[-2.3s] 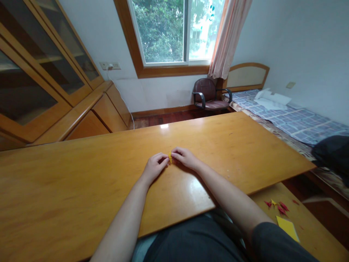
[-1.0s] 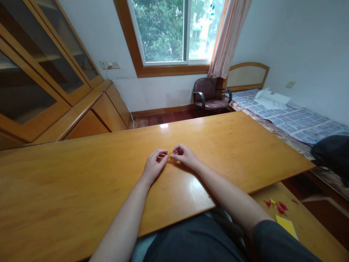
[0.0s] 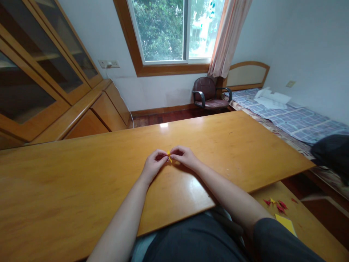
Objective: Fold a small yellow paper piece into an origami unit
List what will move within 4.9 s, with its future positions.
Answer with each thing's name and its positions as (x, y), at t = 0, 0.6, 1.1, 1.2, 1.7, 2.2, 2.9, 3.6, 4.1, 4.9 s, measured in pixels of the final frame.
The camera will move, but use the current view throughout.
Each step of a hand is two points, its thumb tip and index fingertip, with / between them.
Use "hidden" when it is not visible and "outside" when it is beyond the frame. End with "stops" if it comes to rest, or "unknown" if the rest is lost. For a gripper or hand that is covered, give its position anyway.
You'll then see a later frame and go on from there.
left hand: (168, 158)/(167, 156) (169, 158)/(168, 157) (169, 158)/(168, 157) (169, 158)/(168, 157) (169, 157)/(167, 156) (169, 157)/(167, 155) (169, 155)/(166, 153) (169, 155)/(165, 149) stops

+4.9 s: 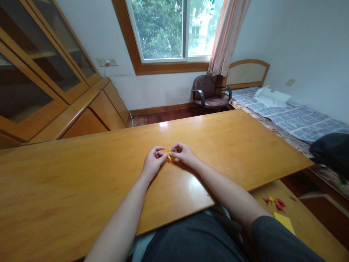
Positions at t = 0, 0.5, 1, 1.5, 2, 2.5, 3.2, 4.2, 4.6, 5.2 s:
left hand: (168, 155)/(164, 150) (169, 155)/(164, 150) (168, 154)/(161, 152) (169, 155)/(168, 156) (166, 154)/(166, 156) (166, 154)/(166, 155) (166, 155)/(166, 156) (168, 157)/(166, 160) (167, 154)/(167, 154) (166, 154)/(167, 155)
right hand: (169, 155)/(173, 151) (169, 155)/(173, 150) (168, 155)/(170, 155) (169, 152)/(171, 155) (167, 156)/(169, 158) (169, 157)/(169, 158) (168, 157)/(169, 157) (169, 156)/(170, 158) (169, 155)/(170, 154) (169, 154)/(169, 154)

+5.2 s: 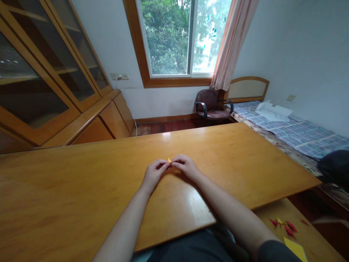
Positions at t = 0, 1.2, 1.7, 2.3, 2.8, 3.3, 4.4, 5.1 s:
left hand: (169, 165)/(170, 165) (170, 166)/(167, 162) (170, 166)/(166, 163) (170, 165)/(167, 160) (169, 166)/(167, 161) (168, 165)/(165, 160) (170, 165)/(166, 162) (171, 168)/(170, 171)

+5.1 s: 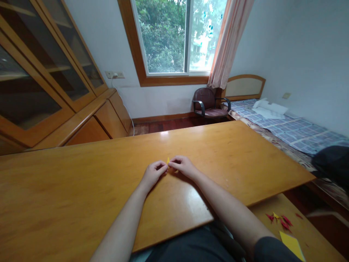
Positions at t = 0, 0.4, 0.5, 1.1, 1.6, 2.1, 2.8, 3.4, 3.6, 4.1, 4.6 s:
left hand: (168, 167)/(167, 170) (169, 167)/(168, 171) (169, 167)/(168, 171) (169, 168)/(168, 173) (170, 168)/(168, 171) (169, 168)/(166, 172) (164, 161)/(165, 167) (166, 167)/(168, 161) (167, 167)/(169, 164) (167, 168)/(168, 166) (166, 164)/(165, 167)

